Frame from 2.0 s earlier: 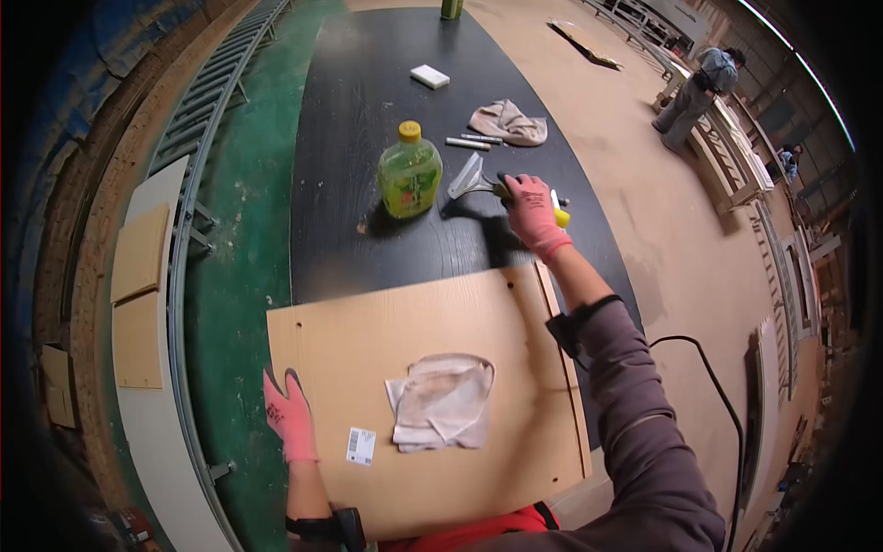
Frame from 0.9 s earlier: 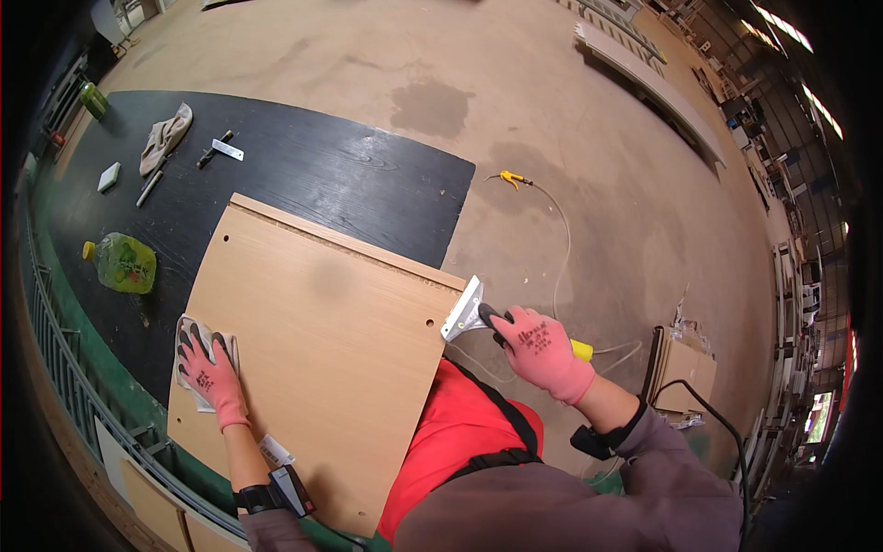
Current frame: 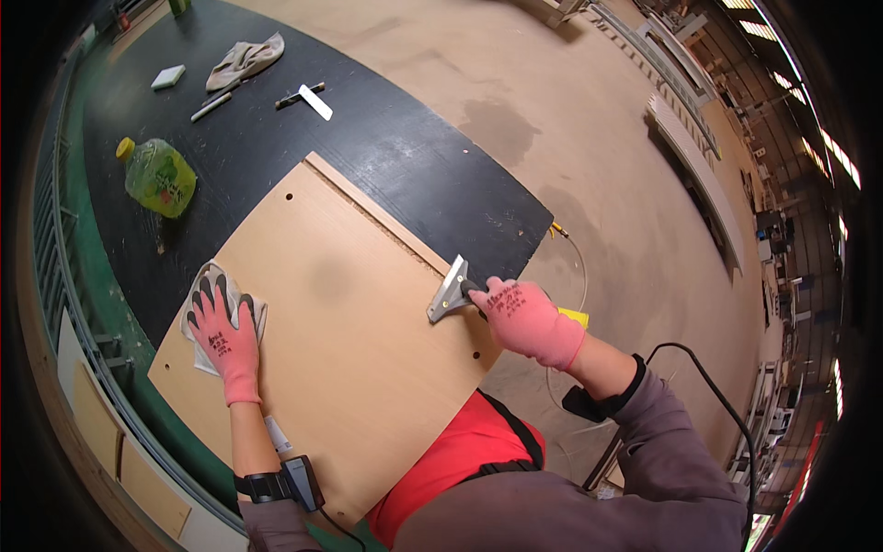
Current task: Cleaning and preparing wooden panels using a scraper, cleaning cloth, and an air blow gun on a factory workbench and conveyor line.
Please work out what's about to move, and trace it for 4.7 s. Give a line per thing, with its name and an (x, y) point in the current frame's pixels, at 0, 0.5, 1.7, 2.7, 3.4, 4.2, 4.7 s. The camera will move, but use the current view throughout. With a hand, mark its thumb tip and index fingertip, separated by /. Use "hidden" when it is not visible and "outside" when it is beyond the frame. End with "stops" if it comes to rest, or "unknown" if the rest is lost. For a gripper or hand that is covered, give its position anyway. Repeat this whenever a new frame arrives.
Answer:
yellow-handled scraper: (494, 299) (420, 222) (347, 153) (263, 204) (156, 351) (462, 152) (586, 213)
white stained cleaning cloth: (222, 318) (228, 322) (257, 342) (339, 324) (285, 379) (240, 500) (230, 366)
right hand: (497, 319)/(480, 297) (424, 234)/(405, 222) (357, 157)/(334, 158) (274, 206)/(256, 211) (158, 349)/(152, 355) (455, 165)/(440, 135) (584, 222)/(573, 203)

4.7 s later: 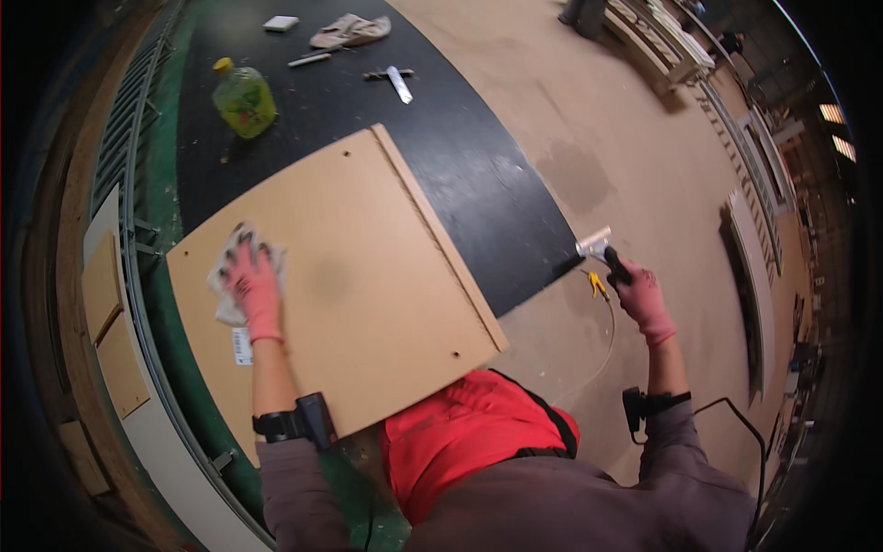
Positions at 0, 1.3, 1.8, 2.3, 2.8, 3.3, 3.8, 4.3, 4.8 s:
yellow-handled scraper: (620, 269) (525, 308) (460, 343) (413, 368) (240, 427) (277, 470) (260, 465) (222, 391) (191, 226)
white stained cleaning cloth: (246, 276) (344, 408) (342, 409) (345, 497) (299, 485) (248, 453) (243, 444) (237, 435) (211, 416)
left hand: (261, 252)/(246, 241) (321, 413)/(305, 399) (313, 418)/(298, 406) (321, 512)/(319, 501) (278, 485)/(280, 478) (229, 448)/(230, 439) unknown
right hand: (615, 278)/(611, 256) (532, 319)/(513, 331) (454, 369)/(446, 362) (420, 382)/(415, 379) (255, 444)/(245, 430) (310, 478)/(294, 459) (282, 463)/(274, 445) (238, 388)/(231, 368) (179, 216)/(188, 211)

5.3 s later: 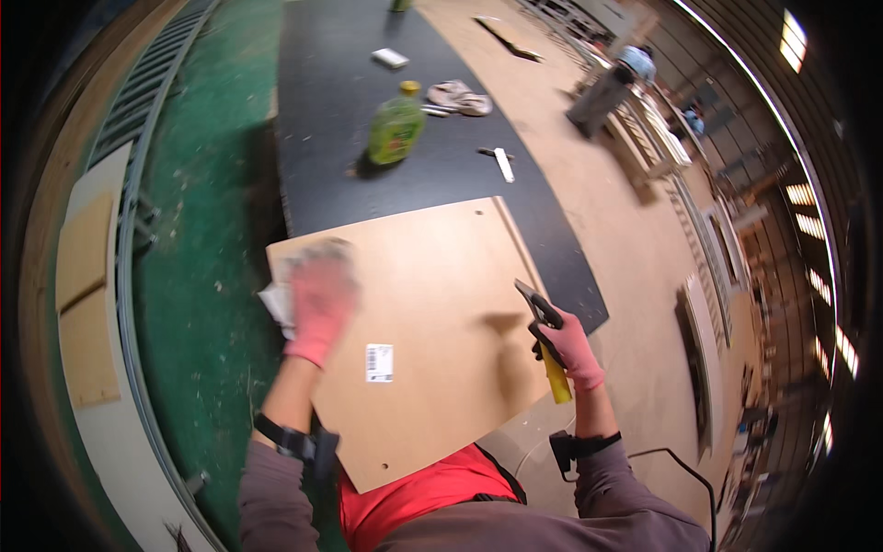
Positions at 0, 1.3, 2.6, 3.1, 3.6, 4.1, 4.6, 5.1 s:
yellow-handled scraper: (546, 335) (638, 333) (551, 252) (551, 252) (551, 252) (551, 252) (551, 252) (540, 245)
white stained cleaning cloth: (306, 287) (578, 418) (246, 340) (72, 261) (187, 238) (218, 334) (236, 415) (468, 326)
grooved light wooden panel: (414, 335) (414, 335) (403, 331) (438, 176) (426, 210) (400, 299) (411, 309) (411, 309)
left hand: (348, 285)/(336, 269) (586, 423)/(590, 418) (254, 331)/(249, 330) (89, 249)/(106, 234) (136, 280)/(152, 221) (206, 356)/(221, 323) (213, 414)/(209, 406) (487, 366)/(493, 338)
right hand: (536, 327)/(533, 306) (628, 332)/(628, 319) (494, 268)/(508, 257) (615, 154)/(580, 164) (586, 178)/(564, 166) (552, 261)/(535, 276) (589, 275)/(586, 268) (541, 255)/(549, 247)

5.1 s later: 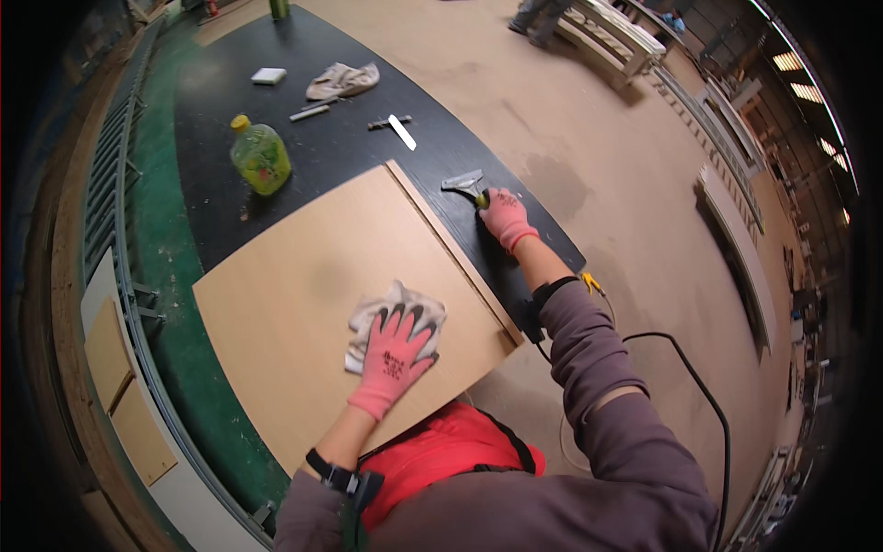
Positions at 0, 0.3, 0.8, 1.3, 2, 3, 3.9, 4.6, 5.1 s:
yellow-handled scraper: (480, 197) (559, 287) (532, 378) (531, 362) (510, 310) (419, 177) (419, 175) (367, 188) (282, 230)
white stained cleaning cloth: (395, 326) (314, 270) (314, 269) (313, 268) (313, 271) (314, 274) (318, 278) (355, 285) (309, 328)
left hand: (429, 362)/(426, 331) (351, 275)/(336, 251) unknown
right hand: (480, 211)/(489, 197) (555, 303)/(569, 276) (527, 388)/(531, 370) (528, 369)/(524, 352) (507, 317)/(497, 300) (419, 173)/(408, 169) (419, 174)/(400, 172) (366, 192)/(348, 190) (274, 238)/(259, 238)

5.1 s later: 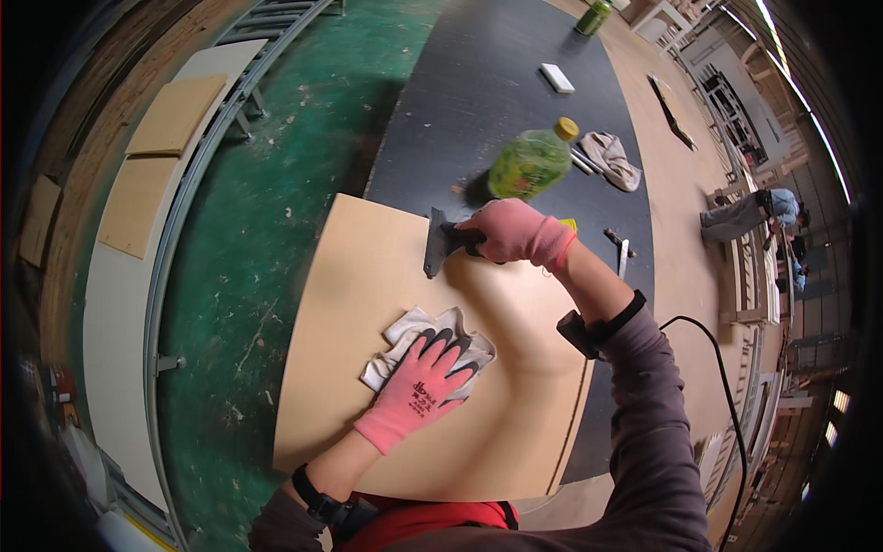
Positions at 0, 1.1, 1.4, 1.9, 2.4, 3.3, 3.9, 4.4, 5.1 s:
yellow-handled scraper: (480, 237) (616, 371) (608, 448) (594, 471) (593, 471) (580, 476) (583, 471) (572, 470) (542, 473)
white stained cleaning cloth: (428, 353) (184, 338) (245, 391) (336, 425) (338, 425) (337, 423) (336, 422) (340, 422) (302, 427)
left hand: (460, 397)/(465, 367) (170, 308)/(171, 299) (254, 419)/(233, 396) (363, 427)/(353, 410) (365, 427)/(355, 409) unknown
right hand: (480, 249)/(460, 227) (607, 379)/(611, 354) (606, 458)/(597, 442) (585, 483)/(569, 480) (583, 480)/(568, 480) (573, 487)/(557, 481) (574, 483)/(559, 483) (564, 483)/(546, 482) (527, 488)/(511, 484)

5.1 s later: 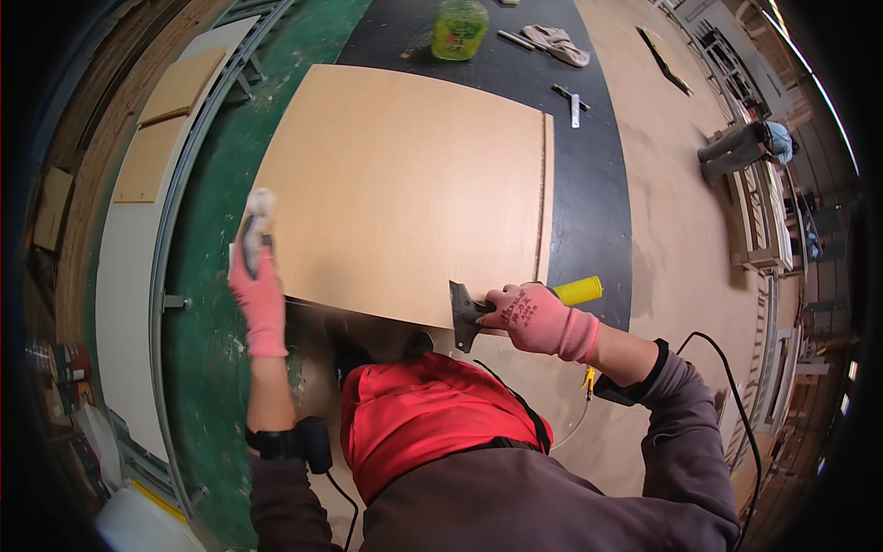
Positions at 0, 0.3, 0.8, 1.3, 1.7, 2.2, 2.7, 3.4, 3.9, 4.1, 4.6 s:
yellow-handled scraper: (515, 306) (440, 291) (291, 252) (284, 299) (271, 295) (266, 289) (282, 254) (361, 62) (625, 169) (605, 212) (606, 203)
white stained cleaning cloth: (255, 228) (163, 313) (190, 329) (212, 291) (231, 264) (232, 265) (224, 262) (213, 240) (180, 198) (224, 91) (432, 0)
left hand: (263, 249)/(244, 231) (159, 317)/(149, 308) (184, 331)/(178, 325) (211, 292)/(207, 280) (229, 273)/(227, 259) (232, 277)/(232, 260) (222, 277)/(221, 260) (211, 260)/(207, 240) (166, 211)/(171, 212) (210, 81)/(229, 79) outside
right hand: (499, 326)/(480, 323) (432, 313)/(412, 312) (268, 284)/(265, 275) (280, 317)/(270, 292) (256, 311)/(256, 288) (250, 289)/(255, 275) (268, 255)/(268, 232) (348, 41)/(351, 43) (612, 172)/(622, 160) (601, 217)/(605, 202) (600, 229)/(620, 209)

